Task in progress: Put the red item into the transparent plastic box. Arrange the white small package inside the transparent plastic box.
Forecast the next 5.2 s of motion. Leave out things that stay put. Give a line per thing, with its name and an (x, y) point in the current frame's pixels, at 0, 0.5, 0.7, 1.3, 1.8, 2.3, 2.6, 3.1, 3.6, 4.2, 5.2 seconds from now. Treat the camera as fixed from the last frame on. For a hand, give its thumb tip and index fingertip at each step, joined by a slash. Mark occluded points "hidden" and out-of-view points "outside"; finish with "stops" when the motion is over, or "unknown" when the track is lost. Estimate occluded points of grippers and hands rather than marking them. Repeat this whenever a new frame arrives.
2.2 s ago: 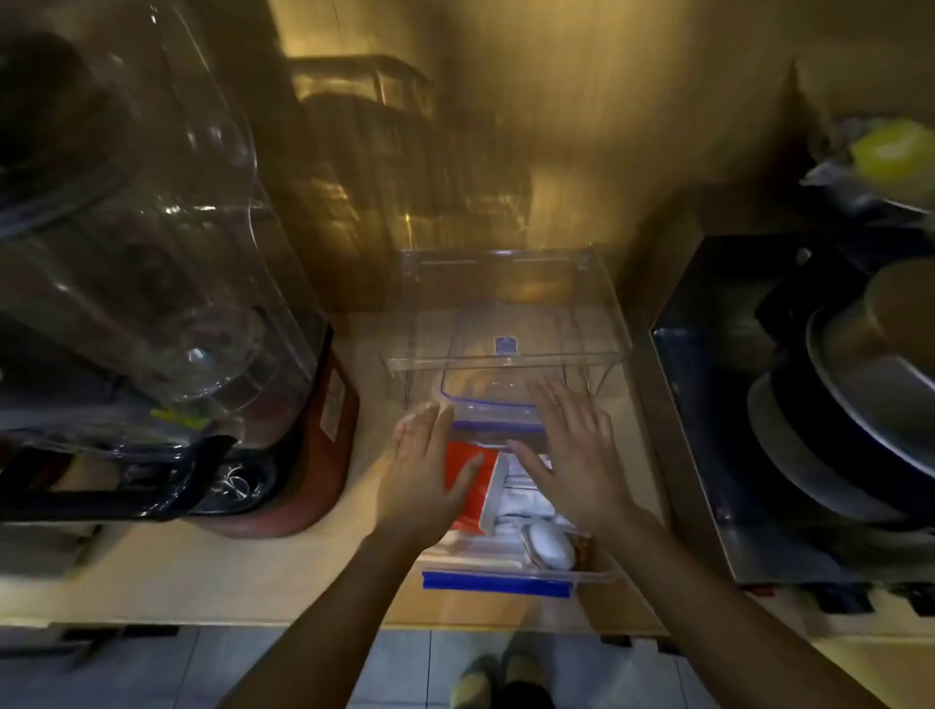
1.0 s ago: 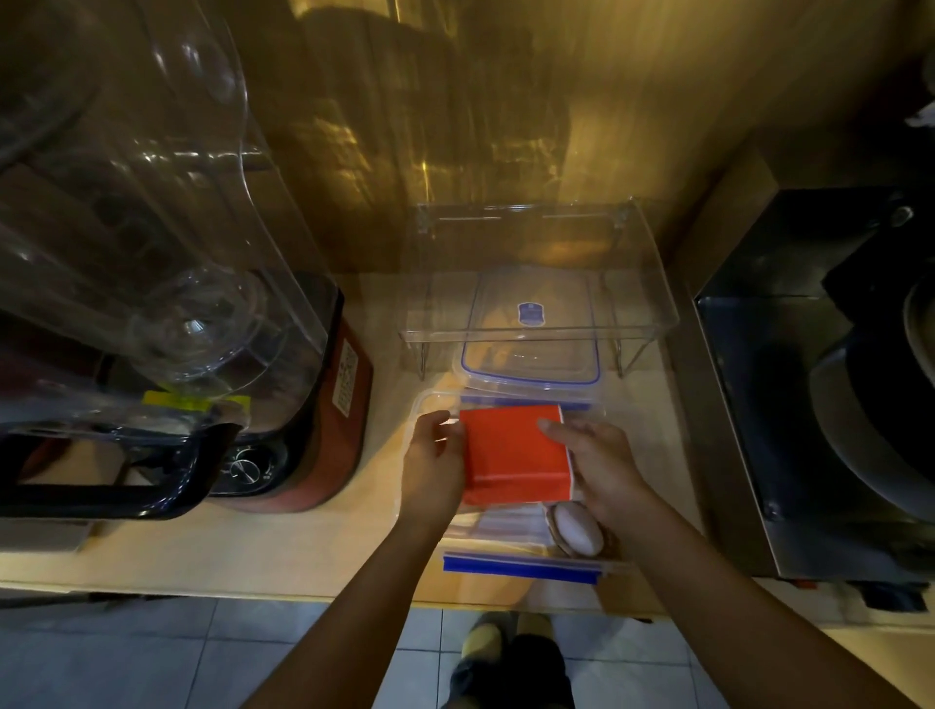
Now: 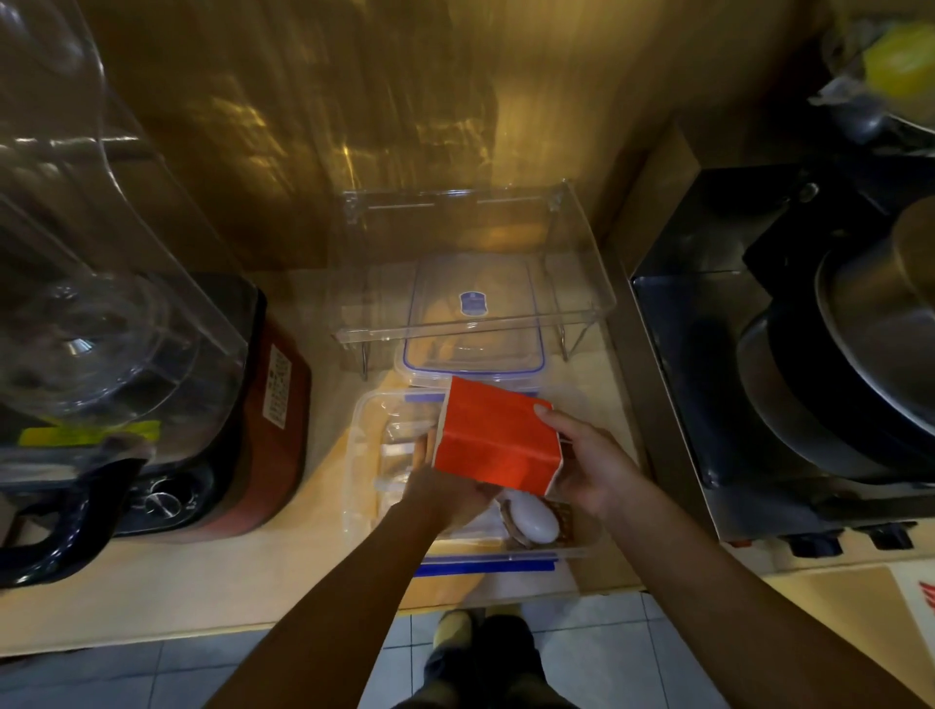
red paper carton: (497, 436) (476, 440) (469, 434) (437, 442) (422, 450) (429, 452) stops
bunch of white wrapped straws: (409, 465) (403, 486) (397, 493) (425, 513) (455, 519) (480, 511) (480, 511) (486, 508) stops
left hand: (509, 493)/(495, 460) (522, 501)/(518, 486) (518, 496)/(506, 495) (520, 530)/(490, 487) (506, 520)/(494, 508) (438, 495)/(440, 445) (409, 489)/(415, 442) (437, 490)/(441, 465) (472, 518)/(482, 492) (474, 514)/(482, 500) (455, 502)/(456, 512)
right hand: (529, 411)/(525, 415) (509, 418)/(506, 419) (499, 418)/(499, 421) (469, 413)/(481, 415) (446, 422)/(460, 414) (461, 453)/(461, 462) (456, 456)/(474, 462) (504, 478)/(501, 471) (504, 500)/(486, 479) (508, 491)/(520, 477) (521, 499)/(511, 444)

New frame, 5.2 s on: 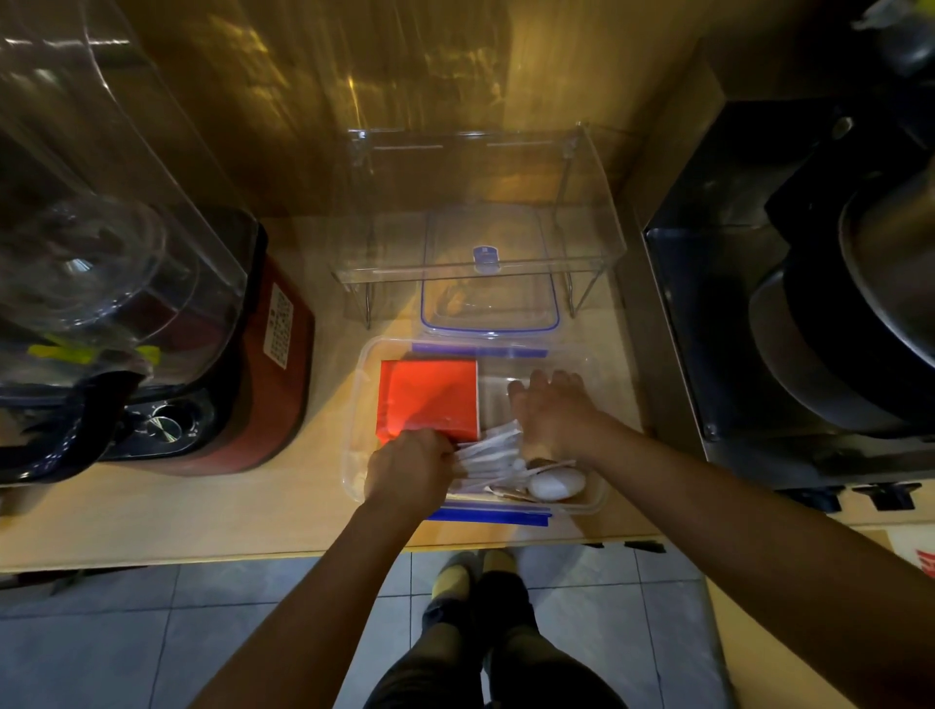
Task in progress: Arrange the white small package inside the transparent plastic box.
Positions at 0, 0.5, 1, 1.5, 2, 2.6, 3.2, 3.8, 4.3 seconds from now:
white charger plug: hidden (535, 415) (508, 389) (522, 390) stops
bunch of white wrapped straws: (488, 455) (484, 460) (490, 460) (475, 466) (469, 471) (473, 468) (467, 469) (472, 471) (481, 470)
left hand: (454, 448)/(454, 458) (451, 468)/(452, 471) (493, 513)/(494, 468) (497, 505)/(469, 439) (499, 508)/(467, 442) (450, 470)/(456, 458) (454, 458)/(463, 454) (450, 455)/(449, 458) (450, 462)/(455, 462)
right hand: (520, 448)/(512, 395) (511, 411)/(528, 392) (497, 396)/(530, 371) (477, 437)/(486, 433) (469, 470)/(470, 444) (513, 442)/(502, 447) (473, 472)/(488, 459) (504, 475)/(524, 480) (516, 409)/(528, 416)

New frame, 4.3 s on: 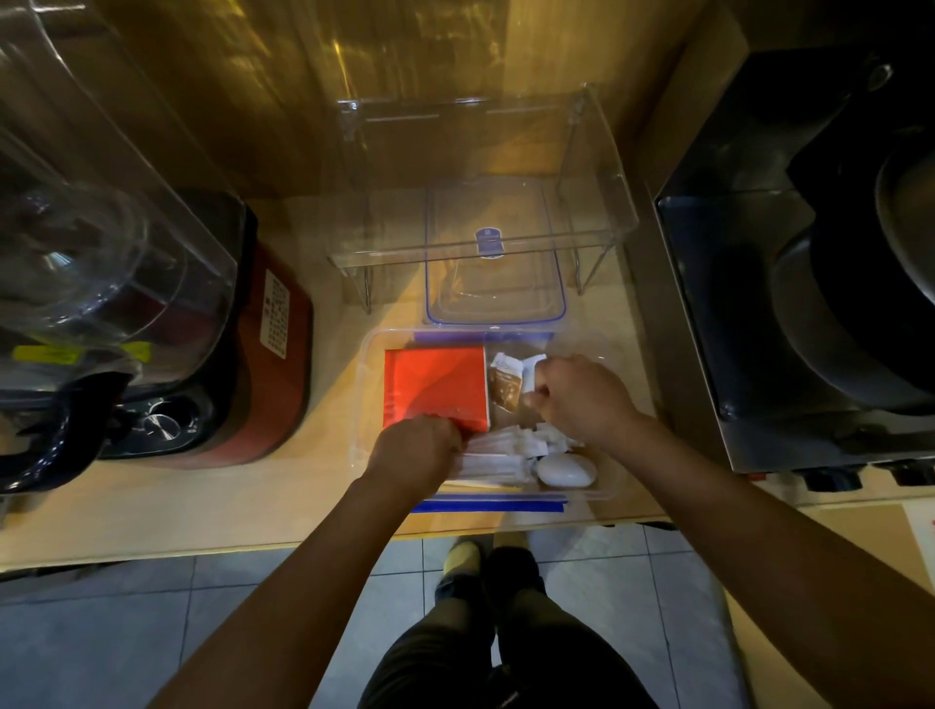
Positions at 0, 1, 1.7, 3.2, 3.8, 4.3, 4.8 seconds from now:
white egg-shaped object: (565, 471) (565, 471) (565, 471) (565, 471) (565, 471) (566, 446) (568, 433)
left hand: (457, 448)/(463, 448) (435, 436)/(445, 428) (468, 463)/(493, 384) (468, 457)/(488, 385) (478, 447)/(493, 402) (473, 459)/(471, 448) (484, 479)/(474, 474)
right hand: (524, 393)/(536, 400) (517, 438)/(522, 454) (516, 438)/(526, 450) (549, 412)/(547, 406) (529, 438)/(531, 429) (547, 489)/(515, 406) (553, 410)/(538, 377)

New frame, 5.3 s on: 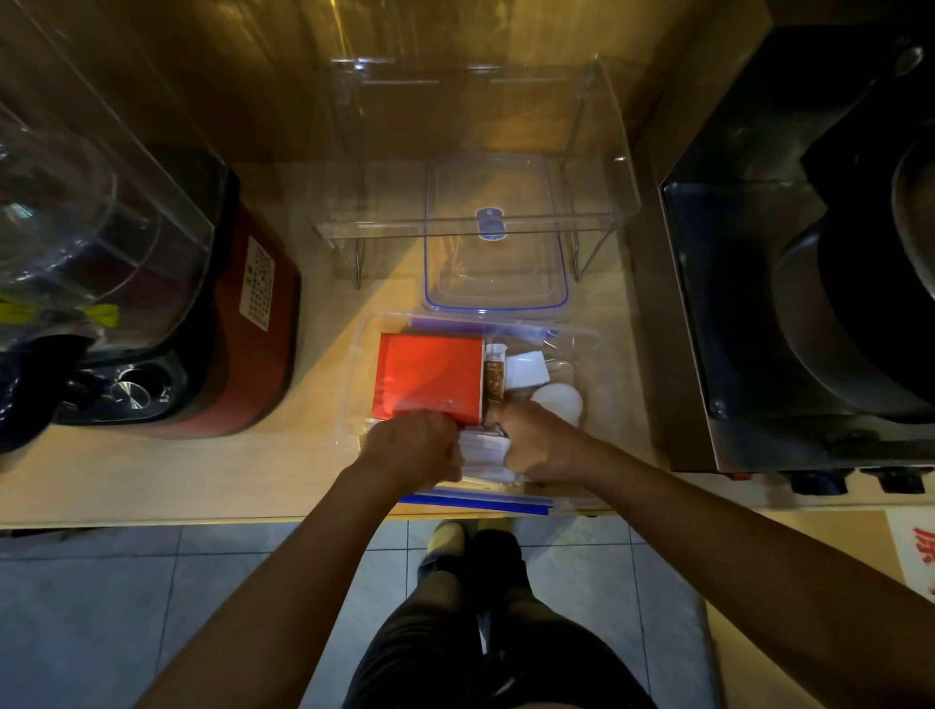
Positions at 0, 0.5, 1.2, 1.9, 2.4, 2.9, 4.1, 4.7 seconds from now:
white egg-shaped object: (557, 403) (557, 403) (557, 403) hidden hidden hidden (510, 403) (508, 394)
small brown and white packet: (494, 373) (494, 373) (521, 393) hidden hidden hidden hidden hidden
bunch of white wrapped straws: (481, 453) (486, 453) (453, 445) stops
left hand: (457, 469)/(456, 457) (471, 462)/(460, 443) (504, 379)/(515, 344) (533, 418)/(537, 412) (554, 434)/(546, 404) (545, 388)/(529, 385) (491, 419)/(501, 384) (506, 419)/(507, 418)
right hand: (507, 452)/(487, 440) (514, 406)/(514, 403) (522, 388)/(533, 395) (543, 402)/(538, 394) (551, 414)/(545, 383) (545, 425)/(527, 375) (502, 416)/(514, 384) (539, 428)/(522, 402)

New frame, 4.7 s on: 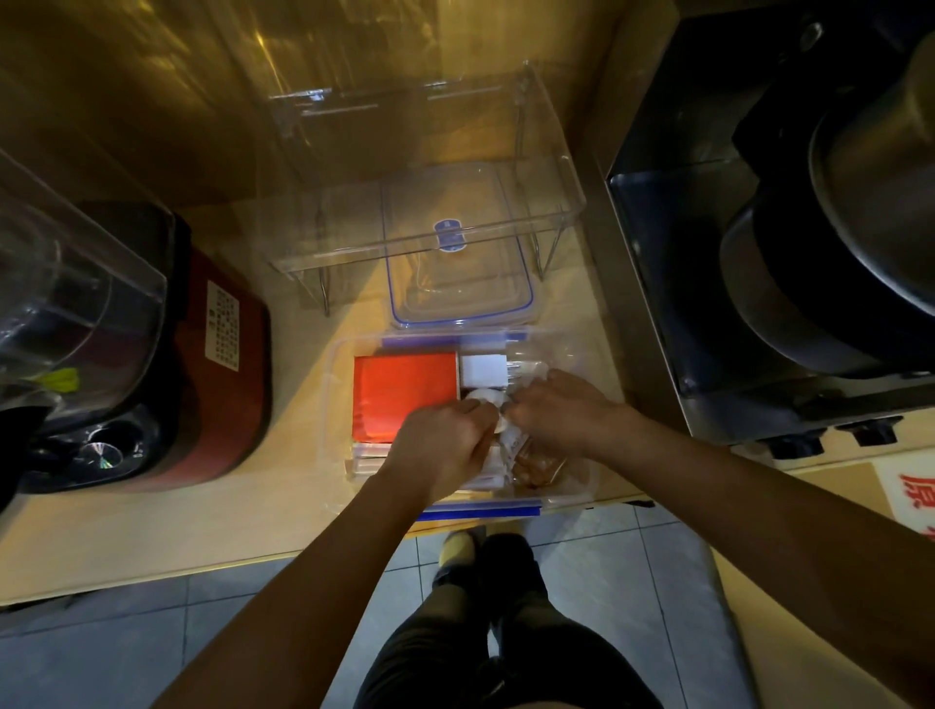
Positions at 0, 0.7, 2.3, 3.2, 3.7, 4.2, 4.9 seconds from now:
small brown and white packet: hidden (506, 420) (485, 395) (545, 454) (542, 468) (537, 470) (536, 462)
small brown and white packet: (536, 463) (536, 463) (490, 410) (550, 462) (546, 474) stops
left hand: (486, 426)/(488, 425) (518, 425)/(518, 429) (451, 377)/(469, 377) (520, 431)/(528, 432) (521, 412)/(527, 407) (520, 407)/(520, 411) (512, 419)/(525, 402)
right hand: (521, 430)/(502, 406) (527, 417)/(519, 417) (485, 401)/(497, 389) (529, 412)/(535, 424) (545, 427)/(549, 419) (526, 433)/(521, 408) (535, 424)/(528, 412)

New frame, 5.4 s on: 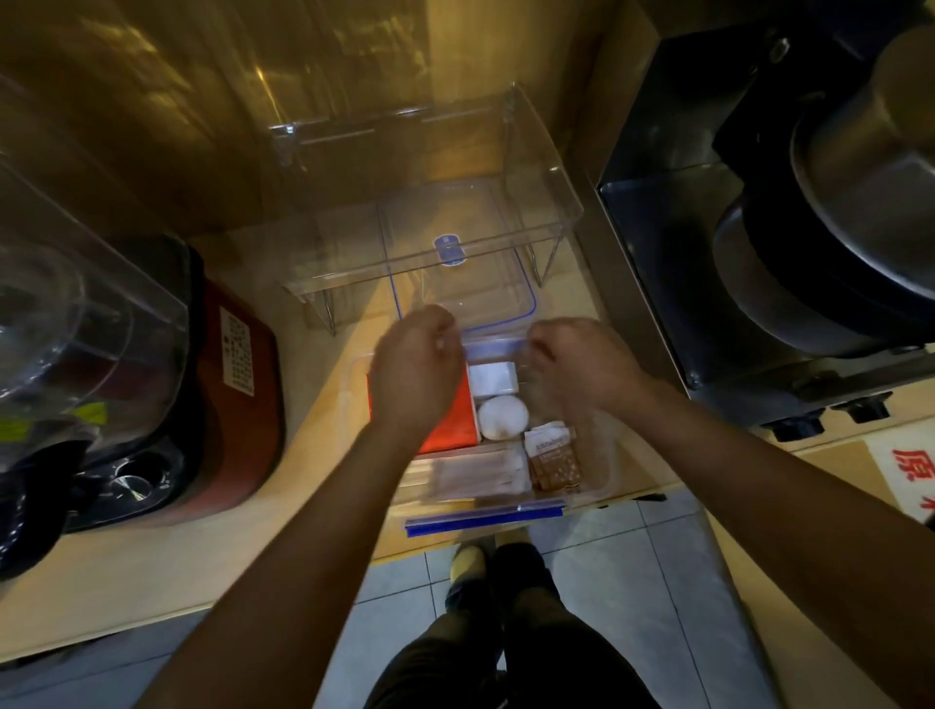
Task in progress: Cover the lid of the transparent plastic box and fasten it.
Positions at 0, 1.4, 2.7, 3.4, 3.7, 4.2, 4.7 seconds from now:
clear lid with blue seal: (456, 260) (442, 259) (480, 365) (474, 411) (472, 395) (474, 381) (476, 390)
clear plastic box with blue latches: (478, 433) (478, 433) (478, 433) (474, 435) (474, 418) (478, 402) (478, 404)
left hand: (447, 332)/(451, 325) (384, 319)/(379, 299) (368, 424)/(363, 439) (358, 441)/(322, 440) (366, 433)/(358, 461) (370, 424)/(349, 443) (378, 438)/(342, 437)
right hand: (530, 353)/(533, 360) (505, 283)/(504, 284) (573, 336)/(578, 296) (573, 389)/(571, 360) (569, 370)/(562, 358) (568, 353)/(563, 353) (574, 365)/(573, 367)

